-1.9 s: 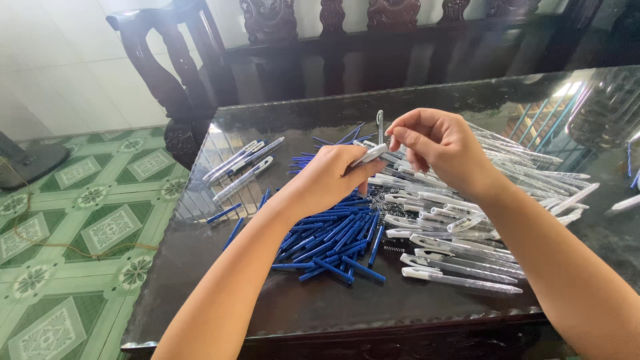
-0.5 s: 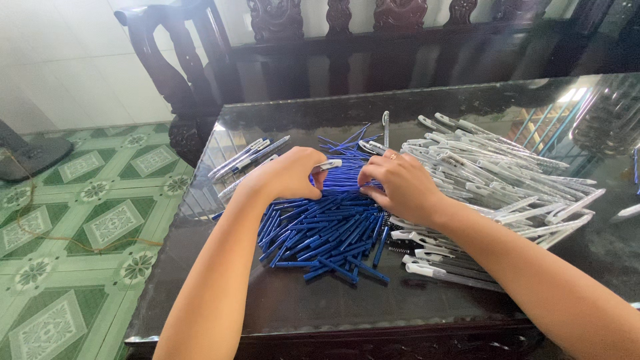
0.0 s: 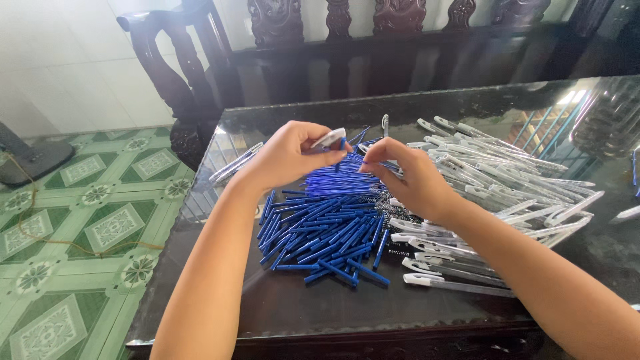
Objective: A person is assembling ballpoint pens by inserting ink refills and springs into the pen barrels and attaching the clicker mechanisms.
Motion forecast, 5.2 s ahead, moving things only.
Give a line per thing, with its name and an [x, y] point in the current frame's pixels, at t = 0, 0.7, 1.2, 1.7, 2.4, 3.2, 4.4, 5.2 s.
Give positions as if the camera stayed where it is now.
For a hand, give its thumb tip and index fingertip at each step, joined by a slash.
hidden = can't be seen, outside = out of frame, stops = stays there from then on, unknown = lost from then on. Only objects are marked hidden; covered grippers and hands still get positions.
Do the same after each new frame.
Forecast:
clear pen barrel with white clip: [326, 140] [332, 151] [343, 152] [368, 139] [392, 164] [385, 150] [297, 123] [269, 150]
thin blue ink refill: [368, 163] [368, 153] [403, 147] [444, 141] [440, 125] [407, 138] hidden hidden
blue plastic clicker tube: [340, 155] [352, 150] [360, 160] [469, 59] [508, 59] [420, 129] [316, 117] hidden
left hand: [345, 161]/[343, 157] [350, 167]/[350, 157] [363, 178]/[362, 166] [375, 150]/[381, 154] [400, 173]/[413, 179] [395, 158]/[391, 179] [302, 130]/[303, 129] [274, 149]/[274, 143]
right hand: [367, 169]/[364, 162] [384, 152]/[375, 155] [383, 169]/[371, 168] [453, 97]/[449, 97] [470, 94]/[472, 91] [432, 120]/[411, 131] [401, 157]/[403, 147] [419, 187]/[423, 185]

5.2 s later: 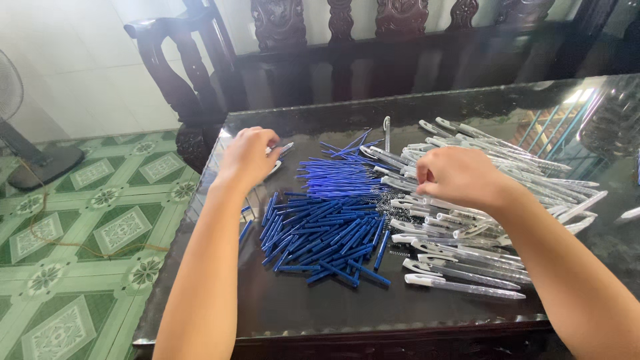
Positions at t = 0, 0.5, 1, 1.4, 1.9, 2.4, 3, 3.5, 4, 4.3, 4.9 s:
clear pen barrel with white clip: [272, 153] [244, 169] stops
clear pen barrel with white clip: hidden [405, 167] [348, 160] [348, 186] [337, 198] [338, 192] [326, 187] [331, 157] [323, 190] [324, 181] [326, 178]
small metal spring: hidden hidden hidden [373, 180] [376, 162] [371, 150] hidden hidden hidden hidden hidden
left hand: [277, 153]/[277, 146] [414, 199]/[410, 137] [353, 168]/[352, 165] [354, 194]/[349, 191] [365, 190]/[367, 182] [365, 177]/[365, 180] [352, 169]/[353, 175] [334, 161]/[329, 168] [327, 215]/[321, 206] [330, 203]/[326, 196] [333, 202]/[330, 193]
right hand: [421, 189]/[424, 187] [406, 147]/[402, 143] [382, 194]/[383, 189] [379, 186]/[380, 185] [379, 161]/[382, 151] [381, 151]/[374, 146] [367, 184]/[354, 143] [369, 190]/[359, 175] [372, 193]/[372, 193] [379, 183]/[380, 188] [382, 179]/[383, 179]

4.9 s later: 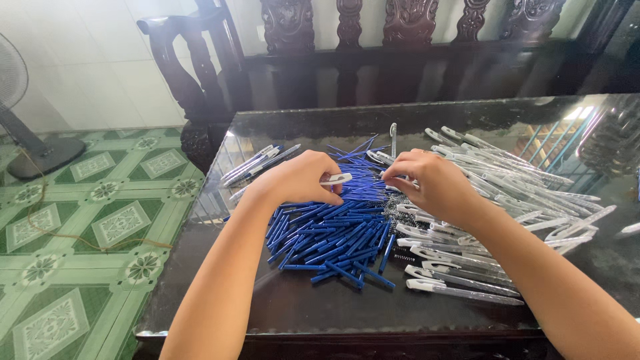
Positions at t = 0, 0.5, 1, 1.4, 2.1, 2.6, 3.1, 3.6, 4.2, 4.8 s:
clear pen barrel with white clip: [334, 180] [335, 180] [349, 156] [376, 171] [392, 175] [390, 185] [375, 190] [375, 193] [373, 191] [389, 181]
thin blue ink refill: [376, 179] [377, 179] [375, 177] [429, 146] [433, 140] [432, 141] [421, 144] [412, 153] hidden hidden
blue plastic clicker tube: hidden hidden [363, 171] [477, 84] [495, 84] [488, 90] [467, 106] [433, 132] [419, 148] [409, 163]
left hand: [340, 204]/[337, 195] [341, 203]/[338, 196] [371, 172]/[368, 168] [400, 184]/[392, 179] [401, 185]/[405, 186] [404, 164]/[415, 190] [396, 152]/[406, 174] [400, 148]/[401, 182] [399, 150]/[403, 176] [396, 164]/[392, 192]
right hand: [389, 184]/[390, 184] [390, 181]/[389, 182] [380, 184]/[375, 180] [450, 115]/[441, 115] [461, 111]/[449, 113] [447, 119]/[440, 123] [426, 136]/[422, 137] [421, 136]/[399, 140] [436, 131]/[412, 139] [415, 159]/[398, 167]

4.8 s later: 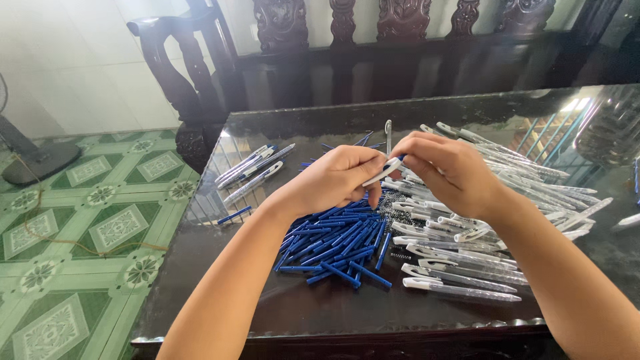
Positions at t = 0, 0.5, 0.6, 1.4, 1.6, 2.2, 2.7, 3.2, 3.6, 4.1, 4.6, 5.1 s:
clear pen barrel with white clip: [372, 178] [306, 131] [261, 133] [272, 155] [269, 159] [251, 179] stops
clear pen barrel with white clip: hidden [392, 161] [392, 161] [392, 161] [393, 159] [397, 135] [321, 154] [322, 196] [323, 197] [323, 200] [352, 174] [358, 168]
blue plastic clicker tube: [398, 159] [321, 119] [278, 122] hidden hidden hidden hidden hidden hidden hidden hidden hidden
small metal spring: hidden hidden hidden hidden hidden hidden hidden hidden hidden [385, 199] [378, 182] [379, 180]
left hand: [384, 160]/[381, 188] [303, 140]/[311, 137] [261, 142]/[271, 129] [282, 152]/[281, 146] [287, 150]/[289, 146] [335, 156]/[339, 153] [339, 133]/[338, 109] [354, 184]/[366, 167] [356, 189]/[369, 171] [355, 194]/[370, 176] [369, 195]/[368, 184] [369, 188]/[371, 186]
right hand: [404, 155]/[387, 163] [403, 158]/[404, 152] [410, 171]/[413, 166] [403, 181]/[413, 171] [396, 172]/[398, 166] [409, 148]/[408, 143] [368, 213]/[379, 200] [380, 203]/[385, 201] [382, 201]/[385, 203] [388, 201]/[389, 204] [383, 186]/[379, 184] [381, 189]/[379, 178]

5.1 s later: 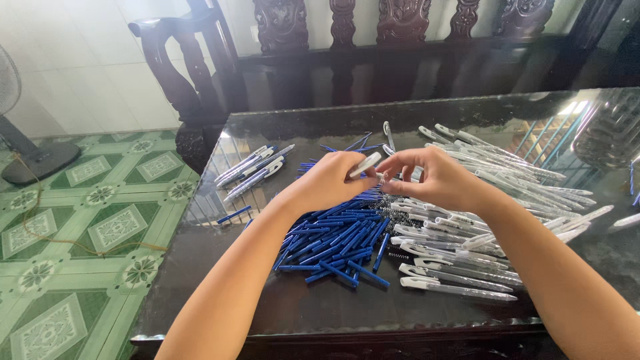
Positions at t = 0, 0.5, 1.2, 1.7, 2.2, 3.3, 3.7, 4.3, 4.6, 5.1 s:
clear pen barrel with white clip: [360, 168] [361, 166] [362, 165] [366, 173] [331, 171] [359, 165] [359, 166] [339, 185] [341, 195] [304, 167]
thin blue ink refill: hidden hidden hidden hidden hidden [427, 128] [431, 125] [413, 144] [414, 150] [344, 96]
small metal spring: [380, 180] [381, 174] [386, 167] [386, 159] hidden hidden hidden hidden hidden hidden
left hand: [370, 188]/[372, 186] [370, 172]/[366, 187] [373, 174]/[364, 186] [381, 181]/[369, 189] [337, 189]/[330, 184] [379, 168]/[384, 155] [386, 164]/[392, 162] [381, 152]/[392, 170] [383, 162]/[390, 193] [331, 105]/[332, 139]
right hand: [382, 189]/[379, 179] [385, 182]/[386, 178] [392, 167]/[387, 166] [391, 162]/[386, 158] [389, 170]/[374, 153] [412, 133]/[406, 137] [422, 124]/[414, 133] [389, 154]/[384, 151] [390, 164]/[370, 151] [353, 236]/[351, 233]

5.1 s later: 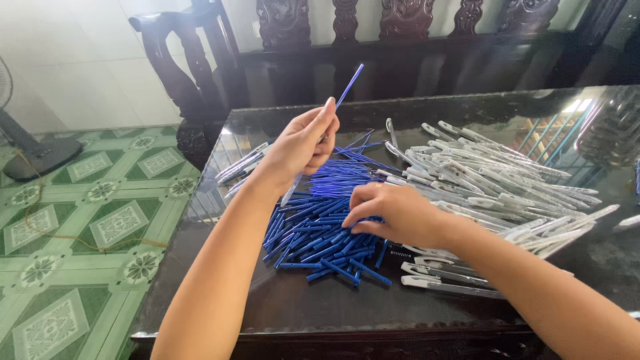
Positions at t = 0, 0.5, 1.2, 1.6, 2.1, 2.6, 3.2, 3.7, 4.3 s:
clear pen barrel with white clip: [305, 163] [325, 149] [342, 166] [343, 166] [357, 168] [366, 179] [364, 184] [364, 183] [371, 180]
thin blue ink refill: [345, 92] [356, 117] [389, 152] [385, 151] hidden hidden hidden hidden hidden
blue plastic clicker tube: [352, 229] [385, 170] [426, 124] [417, 131] [396, 153] [391, 168] hidden hidden hidden
left hand: [332, 101]/[333, 135] [343, 125]/[349, 137] [377, 161]/[384, 162] [376, 157]/[384, 157] [379, 155]/[382, 173] [375, 131]/[404, 156] [357, 121]/[392, 143] [356, 121]/[394, 142] [381, 142]/[396, 146]
right hand: [353, 233]/[351, 230] [387, 176]/[379, 173] [422, 131]/[415, 132] [415, 134]/[409, 134] [404, 145]/[387, 155] [388, 171]/[392, 173] [382, 169]/[407, 202] [382, 162]/[415, 202] [383, 153]/[412, 203]

